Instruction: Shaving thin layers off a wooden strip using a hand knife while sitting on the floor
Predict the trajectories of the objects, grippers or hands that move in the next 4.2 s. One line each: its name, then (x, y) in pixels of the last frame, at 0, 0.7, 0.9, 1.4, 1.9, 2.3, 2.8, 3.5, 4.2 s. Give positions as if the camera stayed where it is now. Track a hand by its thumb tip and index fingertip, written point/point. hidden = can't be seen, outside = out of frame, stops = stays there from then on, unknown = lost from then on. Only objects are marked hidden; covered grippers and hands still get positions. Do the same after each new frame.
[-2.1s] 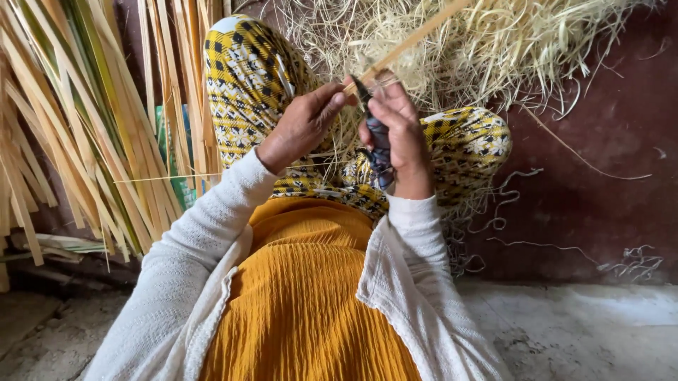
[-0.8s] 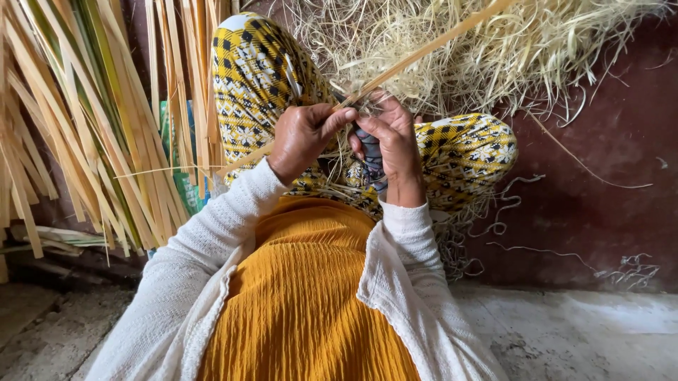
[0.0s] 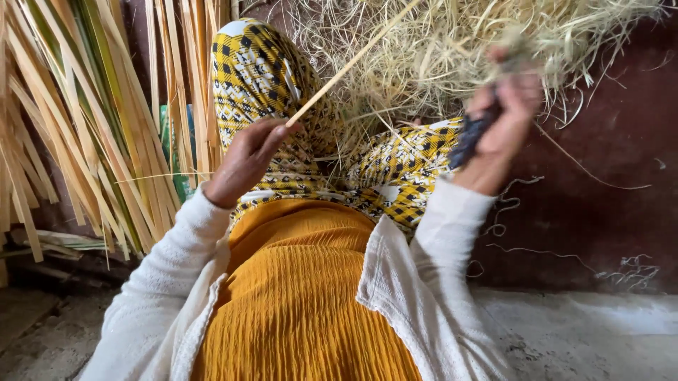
hand knife with dark wrapped handle: (482, 114) (355, 151) (355, 153) (359, 156) (399, 129) (442, 107) (381, 151) (365, 158) (368, 158)
thin flat wooden strip: (334, 80) (388, 62) (385, 69) (353, 103) (353, 117) (325, 144) (377, 76) (397, 67) (356, 120)
left hand: (287, 132)/(299, 128) (350, 127)/(350, 117) (345, 124)/(343, 125) (349, 125)/(336, 139) (326, 160)/(307, 174) (298, 170)/(277, 192) (319, 130)/(318, 133) (338, 134)/(339, 129) (334, 140)/(327, 149)
right hand: (503, 78)/(515, 50) (347, 124)/(348, 89) (349, 127)/(349, 108) (351, 129)/(352, 117) (398, 97)/(397, 86) (452, 77)/(458, 45) (373, 115)/(375, 96) (362, 126)/(365, 96) (355, 124)/(355, 122)

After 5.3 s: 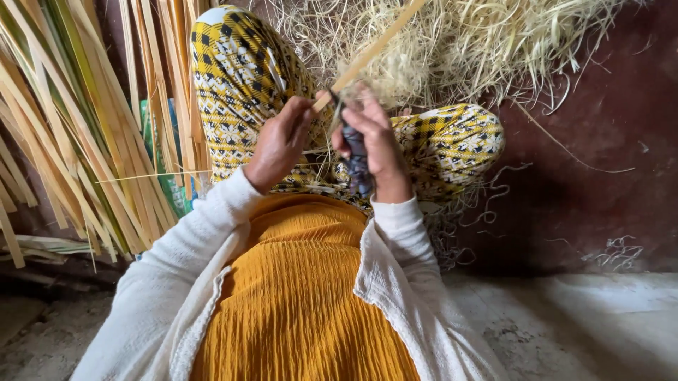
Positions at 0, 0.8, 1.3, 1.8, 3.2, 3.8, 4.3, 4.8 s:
hand knife with dark wrapped handle: (353, 142) (389, 116) (424, 92) (401, 126) (413, 111) (441, 92) (425, 82) (426, 79)
thin flat wooden strip: (371, 53) (366, 90) (320, 129) (335, 37) (266, 156) (63, 108) (22, 130) (22, 130)
left hand: (310, 113)/(315, 108) (304, 140)/(313, 137) (286, 164)/(291, 159) (289, 102)/(292, 116) (271, 164)/(267, 175) (92, 127)/(104, 128) (138, 122)/(125, 102) (192, 94)/(176, 72)
right hand: (345, 109)/(347, 96) (384, 82)/(382, 82) (429, 57)/(428, 33) (396, 82)/(395, 81) (416, 78)/(419, 55) (462, 54)/(464, 34) (442, 51)/(447, 39) (445, 45)/(450, 36)

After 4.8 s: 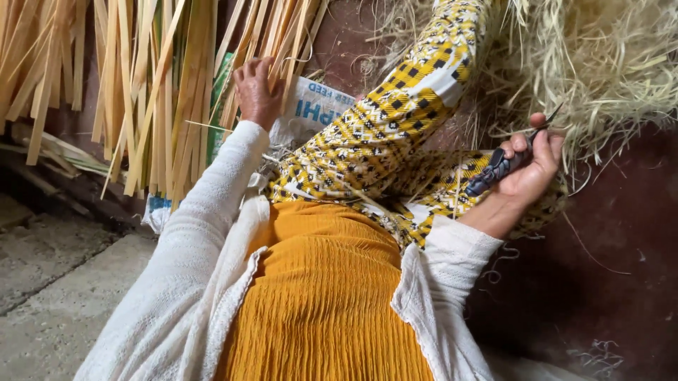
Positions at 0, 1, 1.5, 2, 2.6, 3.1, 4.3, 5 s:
hand knife with dark wrapped handle: (513, 153) (472, 171) (421, 137) (420, 134) (432, 149) (454, 163) (453, 204) (450, 204)
thin flat wooden strip: hidden hidden hidden hidden (317, 10) (383, 44) (560, 142) (577, 158)
left hand: (281, 82)/(276, 59) (308, 108)/(311, 80) (314, 64)/(304, 64) (298, 57)/(300, 54) (304, 51)/(307, 63) (332, 102)/(335, 91) (453, 169)/(463, 164) (462, 189)/(480, 170)
right hand: (544, 132)/(552, 126) (489, 144)/(506, 135) (425, 115)/(435, 91) (426, 107)/(425, 95) (441, 124)/(442, 116) (468, 132)/(467, 116) (474, 183)/(479, 149) (466, 189)/(481, 162)

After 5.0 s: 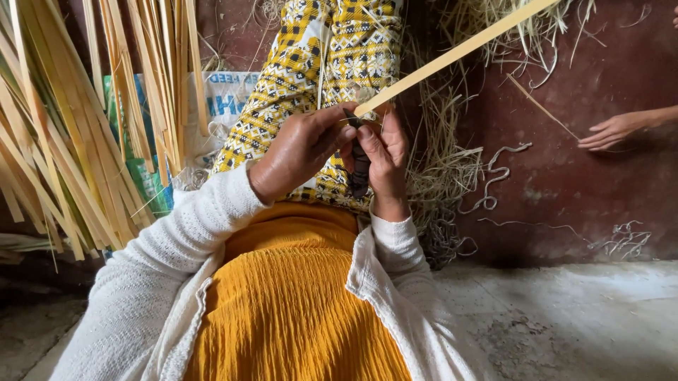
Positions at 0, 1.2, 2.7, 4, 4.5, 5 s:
hand knife with dark wrapped handle: (359, 151) (416, 139) (350, 153) (395, 137) (406, 138) (352, 156)
thin flat wooden strip: (453, 55) (316, 149) (342, 107) (314, 134) (358, 87) (420, 54)
left hand: (350, 132)/(363, 105) (311, 164)/(313, 149) (343, 125)/(331, 132) (316, 143)/(289, 161) (327, 120)/(324, 128) (344, 124)/(344, 117)
right hand: (368, 131)/(372, 96) (435, 113)/(432, 85) (346, 125)/(345, 101) (402, 102)/(397, 88) (413, 102)/(417, 74) (352, 128)/(359, 96)

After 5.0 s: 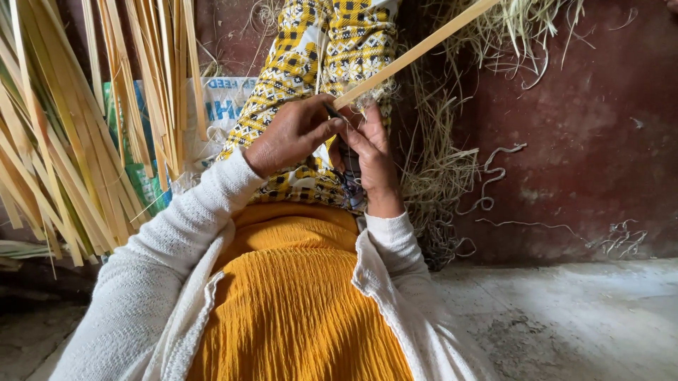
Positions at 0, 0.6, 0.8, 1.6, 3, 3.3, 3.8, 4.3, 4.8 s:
hand knife with dark wrapped handle: (349, 157) (353, 155) (353, 155) (419, 135) (421, 125) (413, 133) (345, 157) (367, 140) (461, 116)
thin flat wooden strip: (413, 55) (345, 105) (344, 105) (299, 124) (283, 158) (292, 128) (319, 127) (292, 151) (274, 137)
left hand: (340, 126)/(340, 118) (345, 119)/(329, 129) (346, 120)/(324, 133) (308, 135)/(302, 138) (282, 163)/(286, 168) (282, 142)/(293, 146) (307, 137)/(315, 136) (287, 158)/(298, 157) (265, 160)/(270, 146)
right hand: (348, 129)/(354, 97) (351, 128)/(347, 119) (350, 127)/(346, 119) (428, 96)/(435, 58) (429, 84)/(424, 68) (415, 99)/(417, 63) (333, 130)/(330, 115) (360, 114)/(361, 101) (483, 88)/(488, 77)

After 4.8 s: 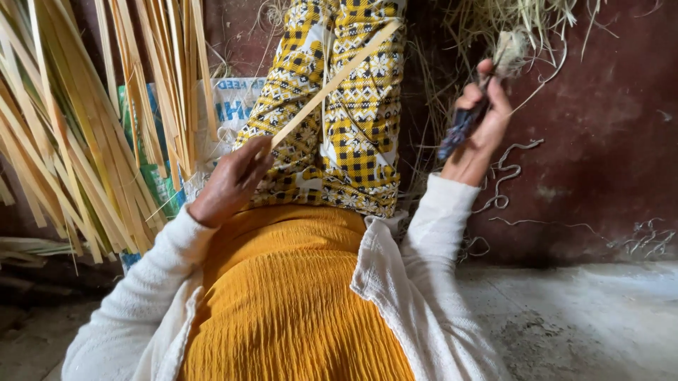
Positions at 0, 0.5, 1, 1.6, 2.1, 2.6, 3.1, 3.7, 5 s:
hand knife with dark wrapped handle: (474, 111) (358, 150) (350, 152) (353, 150) (353, 148) (508, 115) (366, 158) (381, 149) (351, 153)
thin flat wooden strip: (281, 137) (411, 41) (347, 93) (339, 102) (330, 111) (268, 155) (351, 114) (333, 138) (379, 71)
left hand: (272, 160)/(278, 146) (334, 127)/(334, 113) (333, 122)/(331, 122) (338, 119)/(324, 138) (331, 126)/(320, 148) (287, 153)/(274, 168) (331, 132)/(334, 135) (324, 149)/(325, 155) (315, 126)/(324, 134)
right hand: (498, 81)/(502, 69) (353, 123)/(358, 76) (340, 121)/(337, 91) (347, 121)/(343, 105) (348, 122)/(352, 107) (542, 77)/(545, 61) (363, 131)/(353, 110) (377, 128)/(373, 103) (343, 129)/(334, 117)

